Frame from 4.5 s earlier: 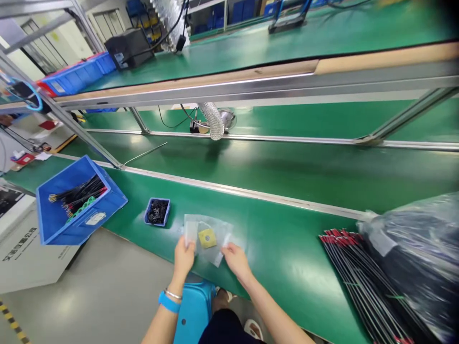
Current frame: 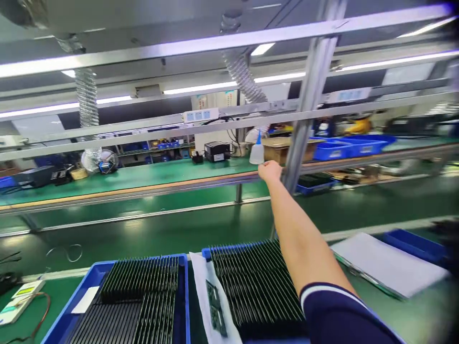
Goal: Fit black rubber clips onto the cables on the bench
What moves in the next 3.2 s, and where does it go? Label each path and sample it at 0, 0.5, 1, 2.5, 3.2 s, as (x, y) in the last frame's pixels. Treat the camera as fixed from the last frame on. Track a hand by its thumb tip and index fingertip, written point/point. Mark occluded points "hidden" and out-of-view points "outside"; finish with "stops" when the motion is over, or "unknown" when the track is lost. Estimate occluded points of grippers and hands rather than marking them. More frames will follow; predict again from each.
squeeze bottle with blue nozzle: (257, 152) (215, 232) outside outside outside

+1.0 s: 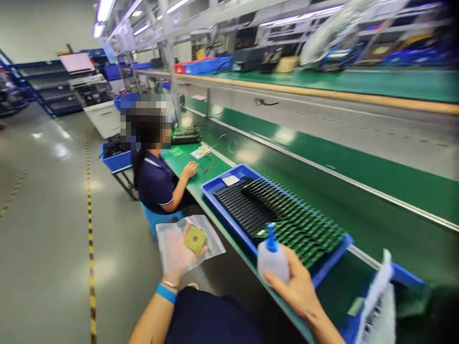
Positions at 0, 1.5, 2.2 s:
clear plastic bag: (188, 244) (168, 257) (168, 256)
yellow square sponge: (195, 239) (176, 252) (176, 252)
squeeze bottle with blue nozzle: (273, 260) (197, 269) (197, 263)
left hand: (173, 230)/(189, 227) (152, 239)/(174, 235) (154, 237)/(175, 234)
right hand: (271, 271)/(273, 248) (204, 282)/(207, 267) (203, 276)/(206, 262)

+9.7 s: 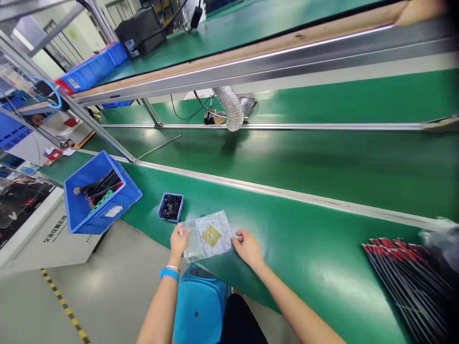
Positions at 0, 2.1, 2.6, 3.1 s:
left hand: (185, 226)/(184, 223) (191, 244)/(193, 243) (237, 242)/(244, 236) (193, 243)/(196, 237)
right hand: (230, 234)/(233, 230) (208, 243)/(210, 247) unknown

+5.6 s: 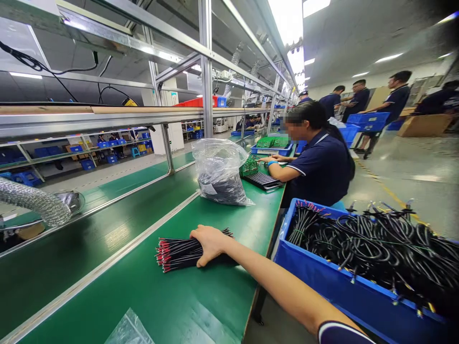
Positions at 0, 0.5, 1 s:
bundle of black red-tipped cables: (192, 258) (203, 261) (192, 311)
banded bundle of black red-tipped cables: (192, 246) (201, 249) (194, 265)
right hand: (194, 248)/(192, 238) (190, 278)/(196, 262) (199, 319)/(210, 319)

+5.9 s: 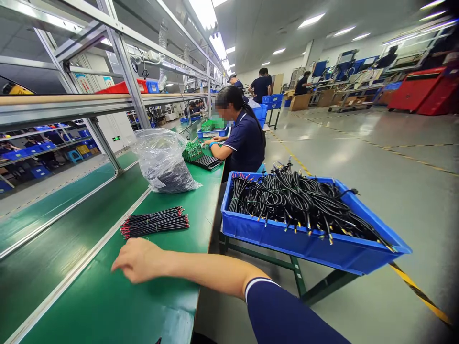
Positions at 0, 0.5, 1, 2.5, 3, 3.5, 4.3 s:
bundle of black red-tipped cables: hidden outside (141, 317) (126, 332) stops
right hand: (123, 268)/(115, 268) (145, 333)/(136, 330) (139, 342)/(132, 301) outside outside (122, 331)/(130, 338) outside

